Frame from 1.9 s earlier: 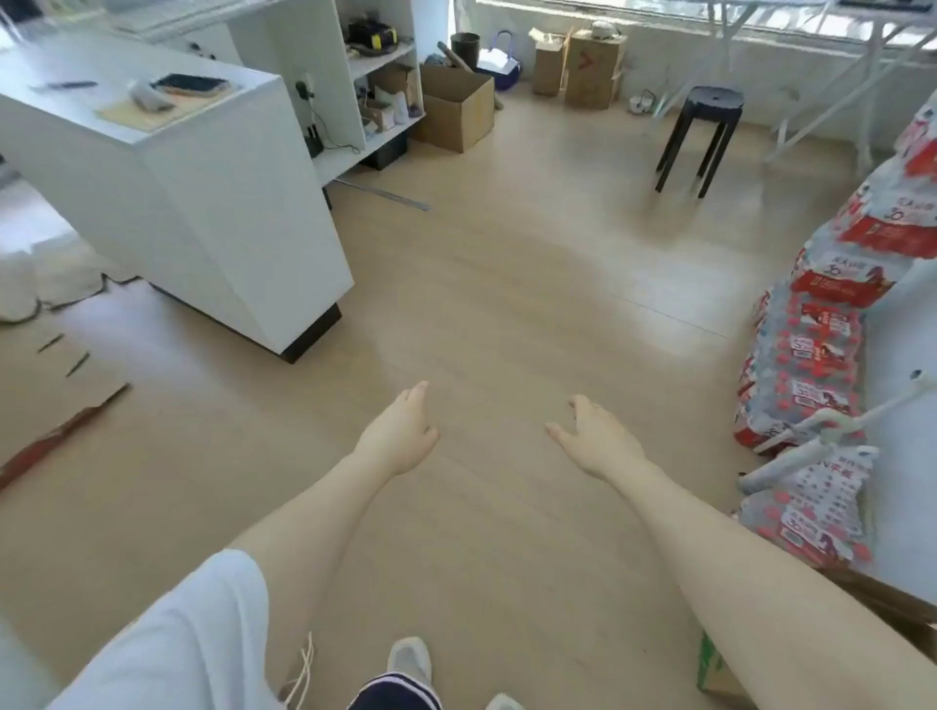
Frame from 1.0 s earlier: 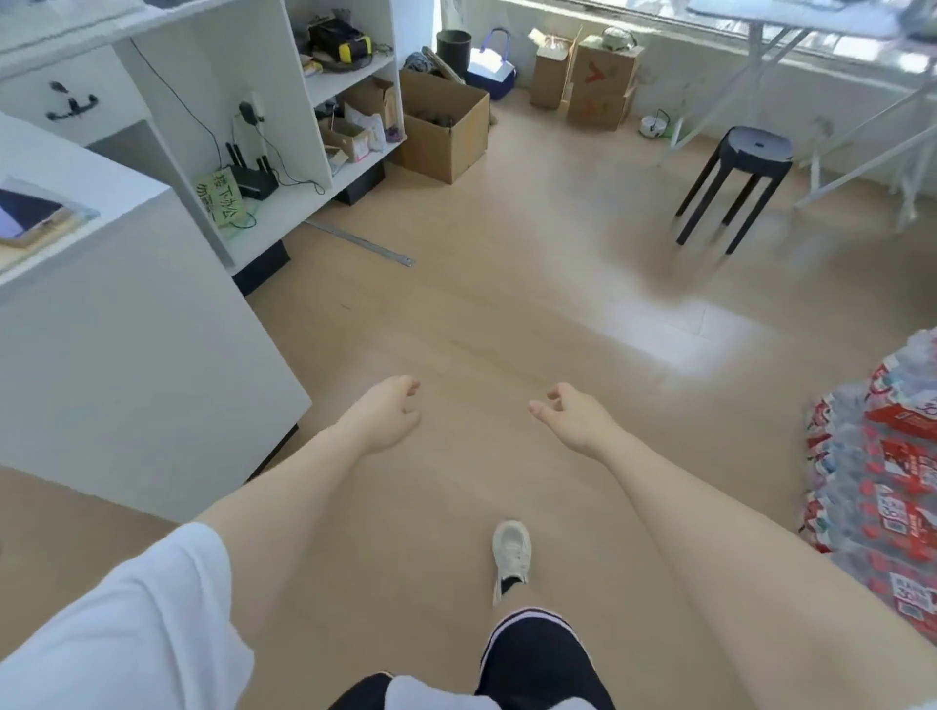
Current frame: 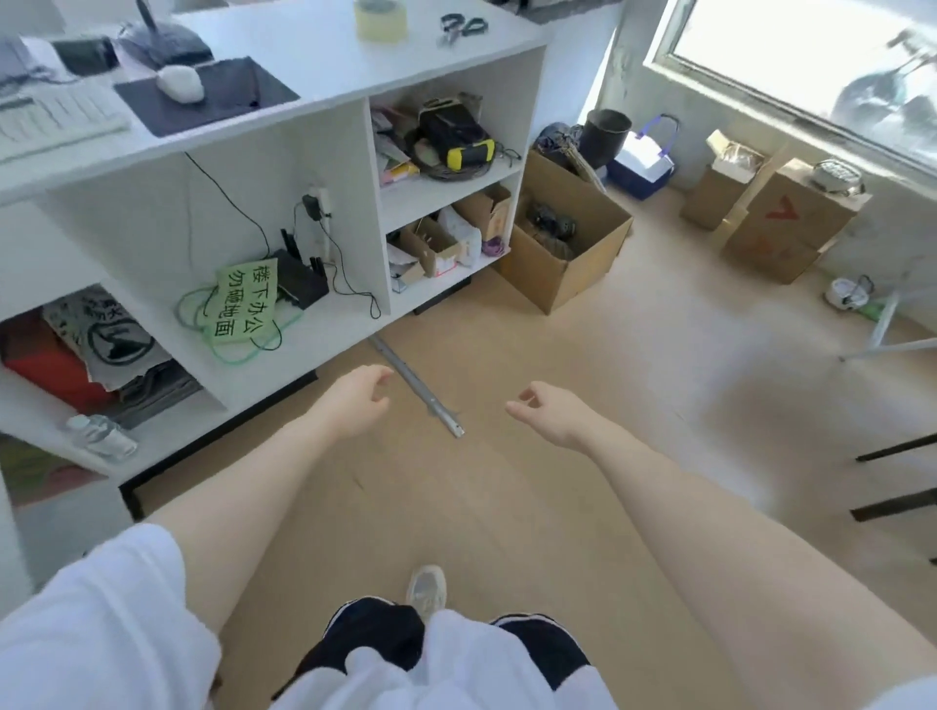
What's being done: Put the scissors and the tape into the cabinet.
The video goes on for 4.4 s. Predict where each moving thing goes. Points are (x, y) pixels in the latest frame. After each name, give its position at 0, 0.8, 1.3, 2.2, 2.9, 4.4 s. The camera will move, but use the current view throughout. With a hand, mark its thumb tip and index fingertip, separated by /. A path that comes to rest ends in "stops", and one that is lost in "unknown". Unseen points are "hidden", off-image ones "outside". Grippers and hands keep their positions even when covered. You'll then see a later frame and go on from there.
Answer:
roll of clear packing tape: (381, 18) (381, 18) (381, 18) (400, 11) (453, 156) (413, 172)
scissors with dark blue handles: (461, 26) (461, 26) (461, 26) (473, 50) (519, 140) (458, 128)
left hand: (385, 396)/(392, 366) (478, 85)/(475, 70) outside (418, 27)/(410, 15) (470, 187)/(468, 168) (434, 177)/(425, 171)
right hand: (505, 402)/(522, 398) (520, 94)/(518, 104) outside (483, 39)/(486, 38) (530, 135)/(533, 129) (465, 131)/(471, 126)

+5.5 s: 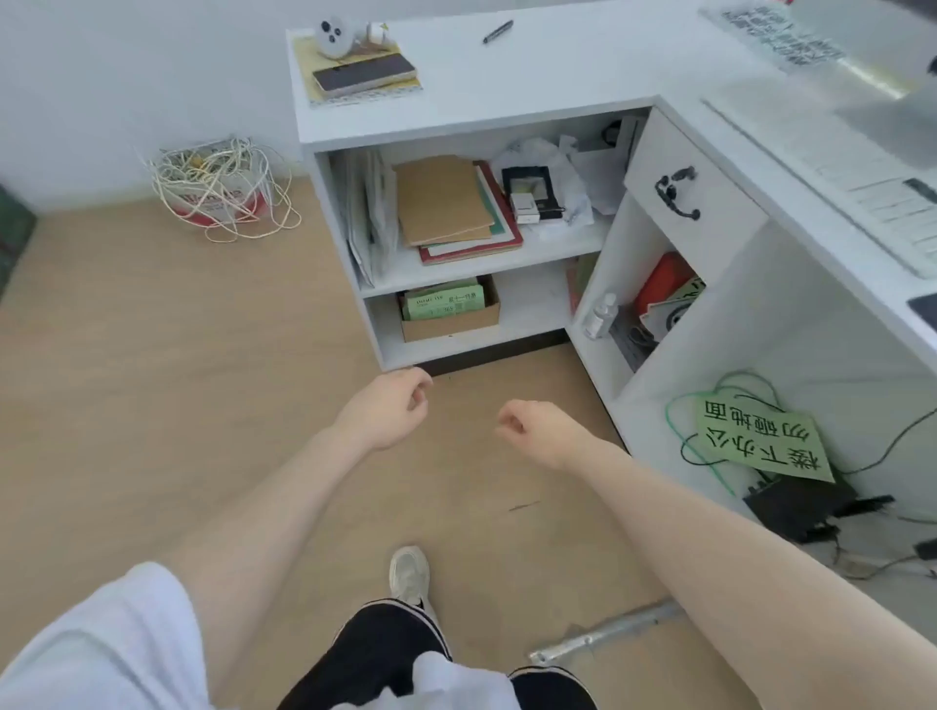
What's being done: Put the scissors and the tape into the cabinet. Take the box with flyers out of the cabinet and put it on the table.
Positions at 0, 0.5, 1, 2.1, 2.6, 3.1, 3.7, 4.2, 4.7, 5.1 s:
cardboard box of flyers: (449, 310) (449, 310) (449, 310) (458, 305) (464, 310) (467, 315) (466, 322) (482, 374) (541, 355) (655, 415)
bundle of green 365 flyers: (445, 302) (445, 302) hidden (454, 305) (465, 321) (471, 332) (471, 344) (490, 399) (539, 399) (641, 476)
left hand: (421, 396)/(429, 382) (401, 303)/(406, 299) (435, 305)/(438, 298) (433, 336)/(437, 325) (447, 359)/(452, 346) (428, 319)/(427, 317) (415, 329)/(415, 328) (419, 382)/(418, 381) (442, 348)/(440, 351) (520, 369)/(523, 374)
right hand: (498, 424)/(501, 420) (486, 324)/(490, 322) (485, 289)/(483, 284) (489, 318)/(484, 316) (501, 325)/(501, 327) (510, 307)/(512, 302) (515, 309)/(516, 311) (541, 358)/(543, 364) (639, 354)/(639, 363) (810, 446)/(811, 467)

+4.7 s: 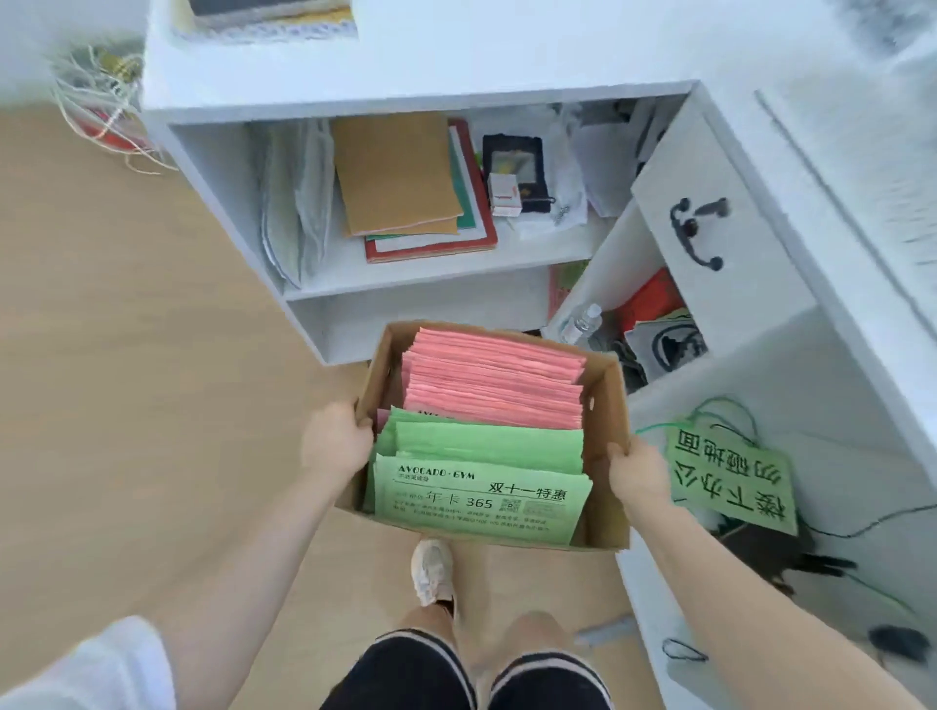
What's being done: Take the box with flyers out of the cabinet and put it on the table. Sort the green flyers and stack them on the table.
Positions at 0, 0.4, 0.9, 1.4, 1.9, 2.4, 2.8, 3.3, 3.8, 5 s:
cardboard box of flyers: (490, 436) (615, 610) outside outside outside outside outside stops
bundle of green 365 flyers: (480, 501) outside outside outside outside outside outside outside outside outside
left hand: (361, 419)/(358, 421) (436, 537)/(438, 549) outside outside outside outside outside outside outside outside
right hand: (615, 447)/(613, 452) (821, 683)/outside outside outside outside outside outside outside unknown

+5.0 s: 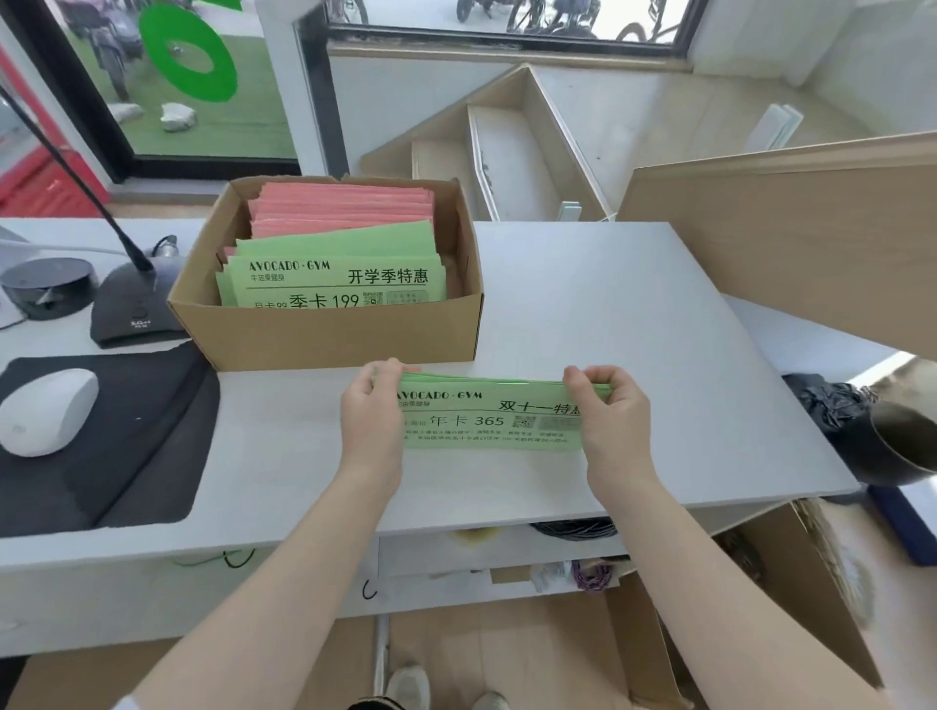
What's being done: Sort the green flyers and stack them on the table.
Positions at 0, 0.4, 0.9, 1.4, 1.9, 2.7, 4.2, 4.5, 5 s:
bundle of green 365 flyers: (495, 414) (499, 400) (584, 375) (658, 317) (645, 264) (652, 260) stops
bundle of green 199 flyers: (337, 284) (337, 284) (337, 284) (337, 284) (337, 284) (337, 284) (335, 294) (338, 287) (369, 389)
left hand: (391, 356)/(419, 368) (424, 389)/(420, 366) (504, 333)/(518, 308) (611, 274)/(591, 263) (628, 244)/(620, 227) (619, 247)/(635, 226) (276, 275)/(277, 269) (251, 257)/(256, 249) (294, 374)/(290, 350)
right hand: (569, 366)/(577, 379) (569, 401)/(576, 384) (647, 386)/(661, 345) (686, 300)/(682, 308) (669, 253)/(676, 251) (632, 245)/(622, 239) (367, 280)/(373, 283) (373, 248)/(377, 250) (443, 378)/(441, 364)

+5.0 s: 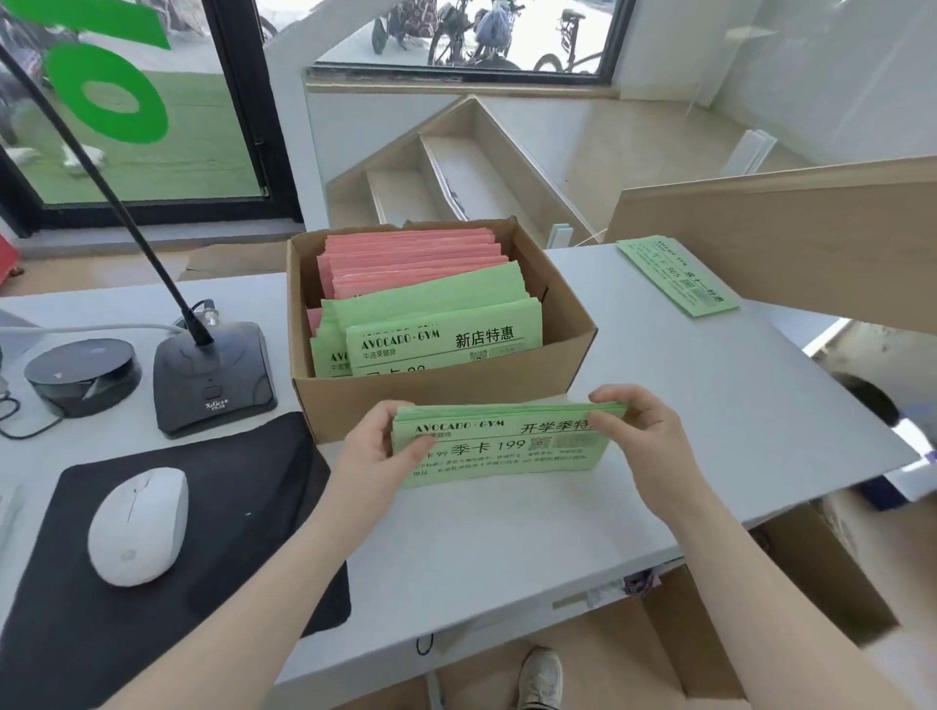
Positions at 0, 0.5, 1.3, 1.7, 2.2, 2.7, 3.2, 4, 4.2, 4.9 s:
bundle of green 199 flyers: (502, 441) (532, 432) (699, 348) (739, 307) (680, 276) (673, 289) (677, 280) (681, 280) (672, 291) (682, 273)
left hand: (433, 438)/(429, 414) (459, 433)/(462, 415) (670, 311)/(672, 297) (696, 249)/(683, 256) (656, 255)/(650, 247) (640, 237)/(622, 238) (706, 310)/(655, 274) (665, 228)/(636, 227) (640, 229)/(620, 232) (689, 247)/(696, 231)
right hand: (585, 419)/(588, 405) (604, 422)/(602, 410) (729, 345)/(730, 341) (748, 284)/(742, 282) (695, 253)/(694, 259) (686, 248)/(662, 235) (715, 293)/(713, 275) (695, 240)/(690, 235) (675, 237)/(670, 228) (660, 263)/(648, 262)

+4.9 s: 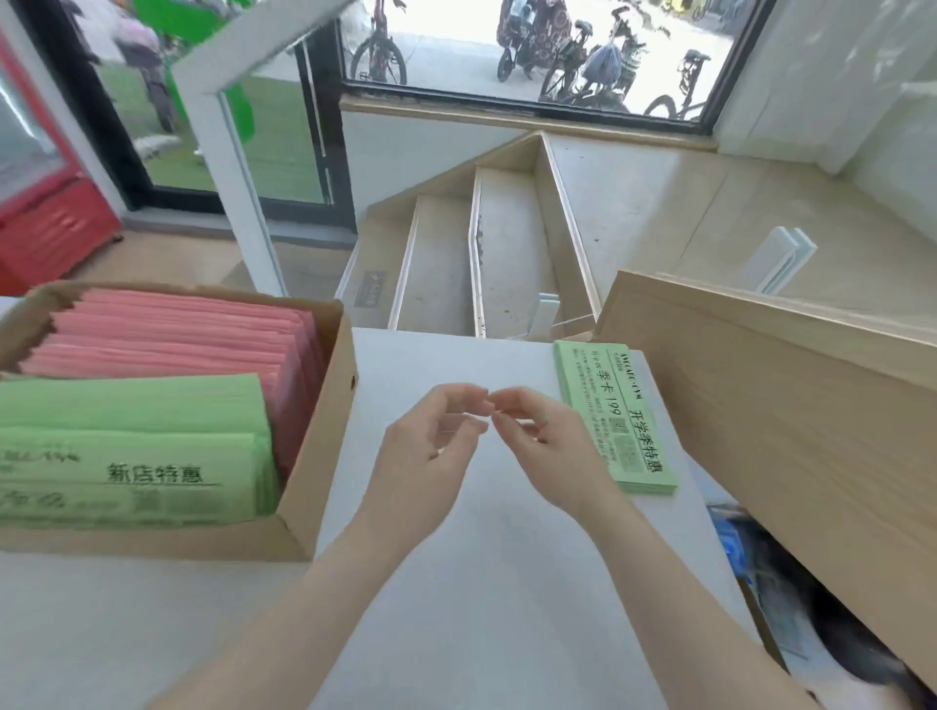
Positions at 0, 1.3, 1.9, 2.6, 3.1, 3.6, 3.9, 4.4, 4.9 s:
bundle of green 88 flyers: (129, 477) (167, 462) (192, 699) (244, 694) outside (264, 685) (344, 709) (599, 501) (603, 419)
left hand: (484, 417)/(498, 396) outside/(36, 421) outside outside/(52, 695) outside (63, 695)/(56, 691) (180, 689)/(186, 666) (530, 495)/(537, 447) (566, 396)/(581, 379)
right hand: (495, 413)/(478, 407) (126, 464)/(145, 432) outside outside outside outside outside (637, 489)/(636, 482) (631, 379)/(640, 395)

